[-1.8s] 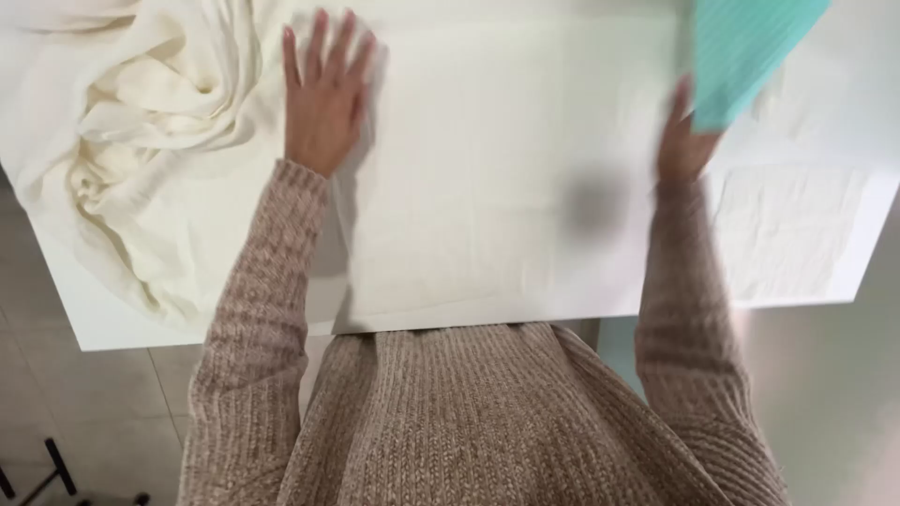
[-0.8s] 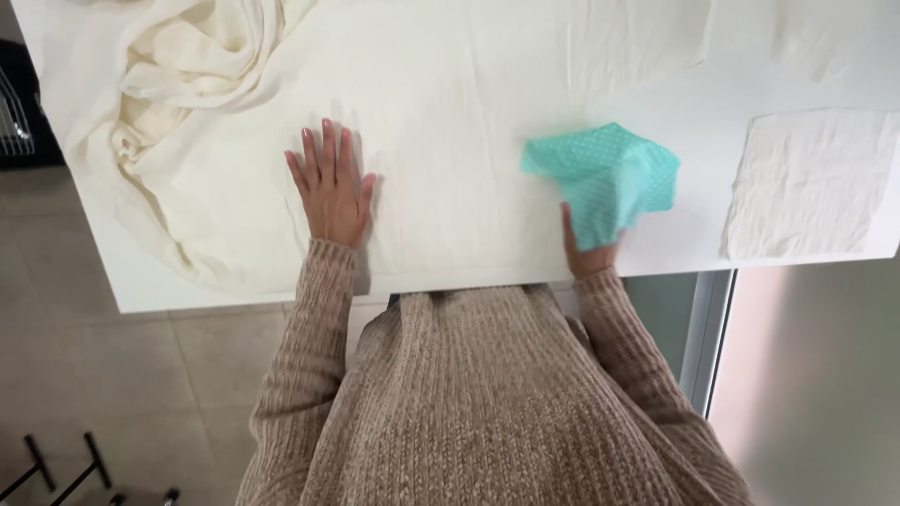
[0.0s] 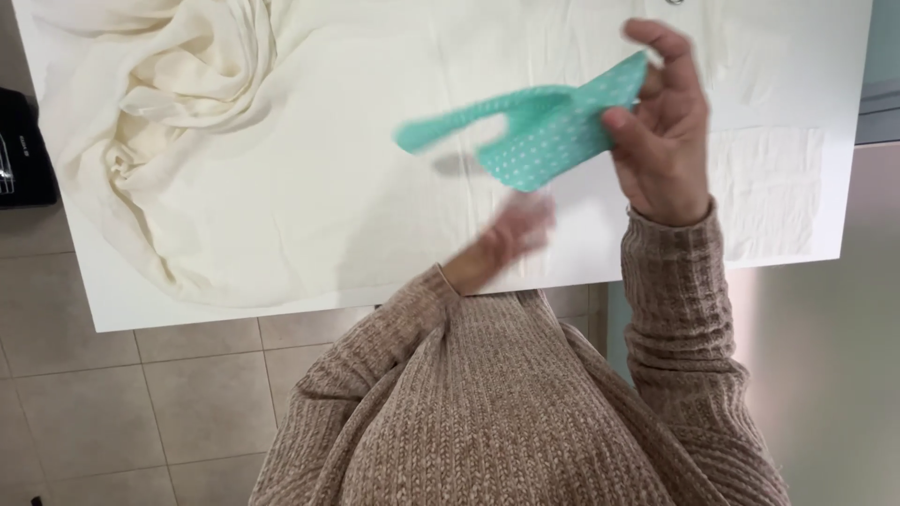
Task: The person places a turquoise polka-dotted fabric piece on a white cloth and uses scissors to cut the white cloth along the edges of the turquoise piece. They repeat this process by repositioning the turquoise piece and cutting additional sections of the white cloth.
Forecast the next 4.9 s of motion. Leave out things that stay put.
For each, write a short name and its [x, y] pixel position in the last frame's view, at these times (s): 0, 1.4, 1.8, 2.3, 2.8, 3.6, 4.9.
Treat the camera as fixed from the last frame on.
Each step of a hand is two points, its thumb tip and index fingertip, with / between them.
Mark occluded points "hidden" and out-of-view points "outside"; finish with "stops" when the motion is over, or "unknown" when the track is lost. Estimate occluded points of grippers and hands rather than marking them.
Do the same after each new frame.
turquoise polka-dot fabric square: [548, 126] [463, 207] [465, 209] [471, 208] [472, 208] [473, 209] [482, 204]
left hand: [499, 228]/[536, 177] [409, 245]/[397, 231] [414, 246]/[397, 226] [412, 251]/[394, 230] [414, 254]/[396, 233] [413, 257]/[397, 233] [490, 198]/[493, 161]
right hand: [599, 117]/[638, 23] [534, 246]/[561, 206] [536, 248]/[562, 208] [538, 255]/[565, 214] [537, 256]/[567, 216] [541, 258]/[567, 215] [505, 174]/[525, 135]

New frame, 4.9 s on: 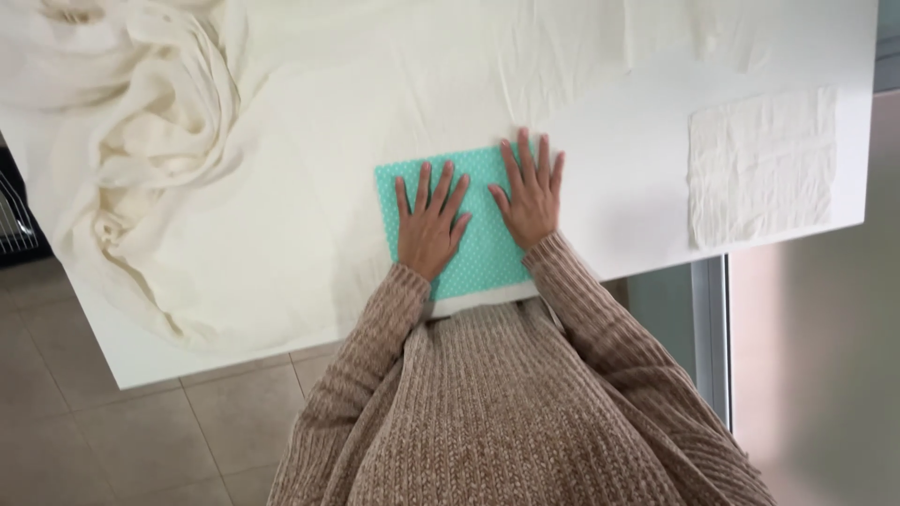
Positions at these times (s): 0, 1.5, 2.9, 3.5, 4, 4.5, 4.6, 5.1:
turquoise polka-dot fabric square: [461, 222] [514, 243] stops
metal scissors: hidden [624, 97] [467, 345] [469, 338] [468, 331] [468, 324] [468, 324] [468, 316]
left hand: [471, 213]/[470, 175] [409, 223]/[387, 189] [442, 340]/[452, 319] [445, 343]/[453, 319] stops
right hand: [485, 185]/[502, 142] [628, 114]/[629, 93] [451, 368]/[458, 366] [454, 357]/[459, 363] [452, 353]/[460, 362] [453, 344]/[459, 357] [454, 344]/[461, 358] [451, 333]/[461, 354]

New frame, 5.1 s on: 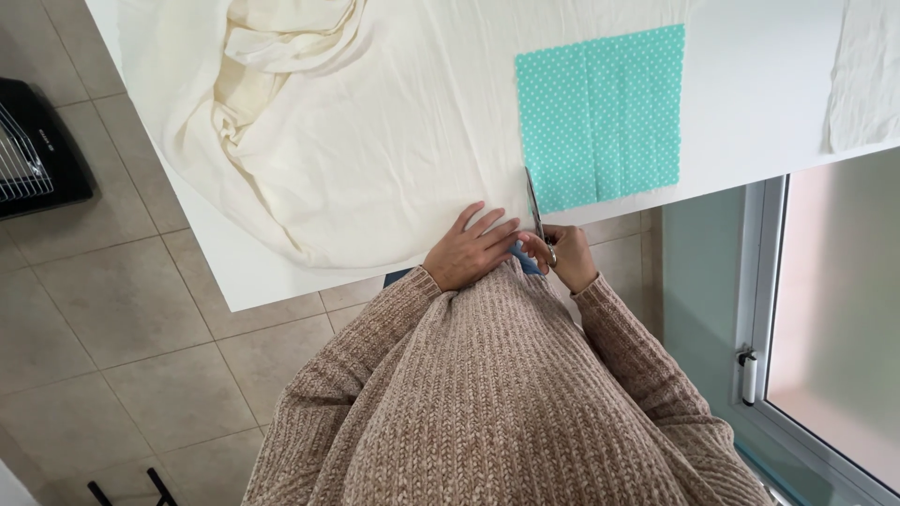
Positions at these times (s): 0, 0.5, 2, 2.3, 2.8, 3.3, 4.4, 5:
metal scissors: [537, 218] [539, 205] [539, 151] [539, 147] [540, 131] [540, 116] [690, 81] outside
left hand: [515, 252]/[521, 229] [515, 252]/[519, 236] [516, 251]/[519, 240] [516, 249]/[518, 239] [517, 249]/[519, 239] [517, 249]/[518, 238] [547, 203]/[550, 169] [555, 95]/[521, 62]
right hand: [519, 236]/[529, 259] [520, 221]/[530, 246] [521, 162]/[526, 188] [521, 161]/[529, 186] [522, 143]/[527, 169] [518, 126]/[526, 154] [679, 124]/[685, 114] outside

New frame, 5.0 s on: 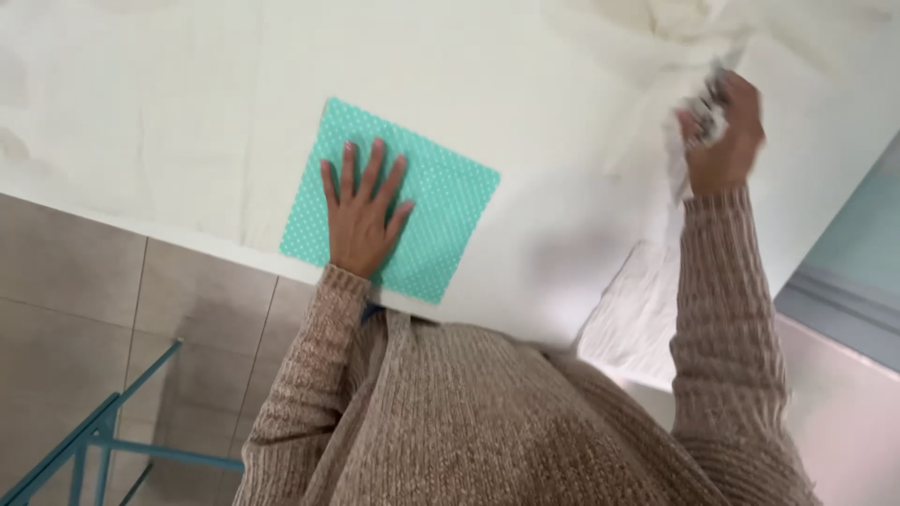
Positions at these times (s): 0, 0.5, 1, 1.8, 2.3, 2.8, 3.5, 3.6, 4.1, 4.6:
metal scissors: [710, 105] [677, 170] [701, 186] [618, 162] [566, 170] [583, 204] [554, 191] [555, 189] [552, 186] [547, 181]
left hand: [417, 201]/[403, 155] [426, 187]/[410, 143] [429, 188]/[411, 145] [333, 186]/[320, 152] [411, 204]/[399, 165] [454, 183]/[438, 136] [473, 217]/[468, 173] stops
right hand: [683, 103]/[722, 70] [630, 183]/[701, 145] [654, 205]/[723, 165] [576, 195]/[615, 137] [561, 208]/[570, 169] [582, 234]/[579, 221] [553, 225]/[557, 211] [554, 225]/[559, 212] [552, 220]/[557, 207] [549, 218]/[553, 204]

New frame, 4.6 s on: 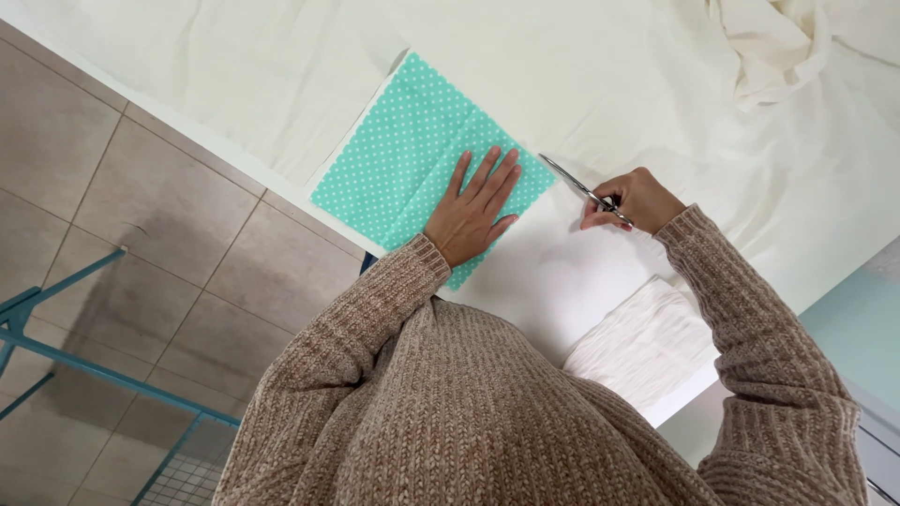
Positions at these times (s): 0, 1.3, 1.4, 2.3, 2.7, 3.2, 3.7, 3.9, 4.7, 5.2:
metal scissors: [591, 194] [568, 177] [565, 174] [557, 160] [552, 153] [541, 144] [532, 139] [528, 134] [510, 116] [504, 108]
left hand: [519, 213]/[521, 164] [518, 214]/[521, 166] [520, 213]/[522, 167] [522, 212]/[520, 173] [522, 210]/[521, 173] [515, 204]/[520, 172] [478, 175]/[480, 135] stops
right hand: [584, 230]/[589, 218] [562, 210]/[571, 203] [560, 209]/[567, 201] [550, 195]/[557, 185] [545, 190]/[553, 180] [537, 182]/[545, 172] [526, 176]/[535, 167] [525, 172]/[535, 162] [507, 156]/[515, 147] [501, 146]/[513, 137]

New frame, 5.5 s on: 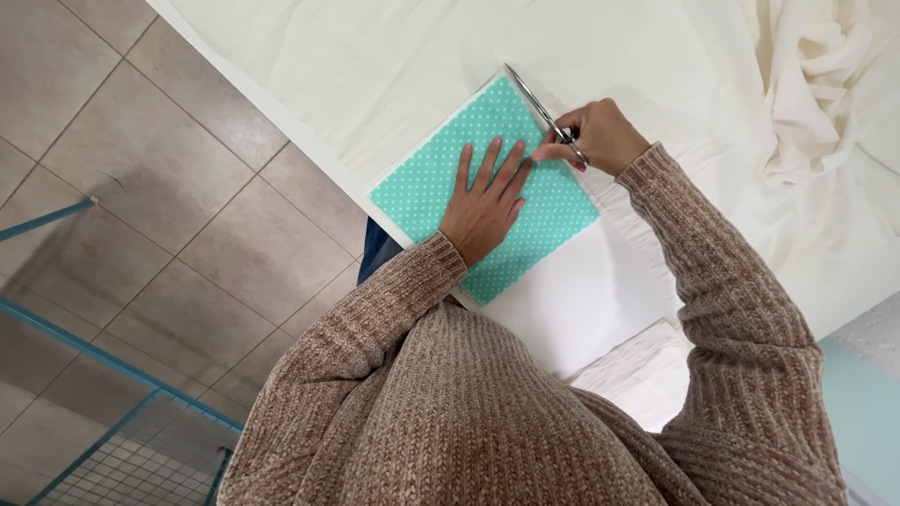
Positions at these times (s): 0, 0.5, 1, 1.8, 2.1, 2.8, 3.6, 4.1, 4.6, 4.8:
turquoise polka-dot fabric square: [488, 191] [488, 191] [488, 191] [488, 191] [488, 191] [488, 191] [604, 303] [609, 315] stops
metal scissors: [548, 119] [542, 115] [552, 135] [577, 265] [568, 256] [574, 245] [602, 304] [620, 323] [687, 150] [720, 134]
large white cloth: [537, 35] [537, 35] [537, 35] [537, 35] [537, 35] [537, 35] [559, 88] [528, 26] [598, 16] [608, 25]
left hand: [523, 192]/[534, 154] [521, 191]/[532, 154] [520, 193]/[529, 155] [569, 232]/[595, 204] [565, 247]/[594, 215] [555, 247]/[593, 221] [543, 235]/[578, 207] [544, 225]/[580, 181] outside outside
right hand: [540, 157]/[551, 151] [532, 154]/[544, 150] [543, 172]/[552, 167] [568, 269]/[548, 280] [563, 247]/[538, 268] [561, 240]/[541, 262] [575, 290]/[622, 296] [595, 306]/[637, 315] [646, 163]/[690, 156] [678, 135]/[711, 135]

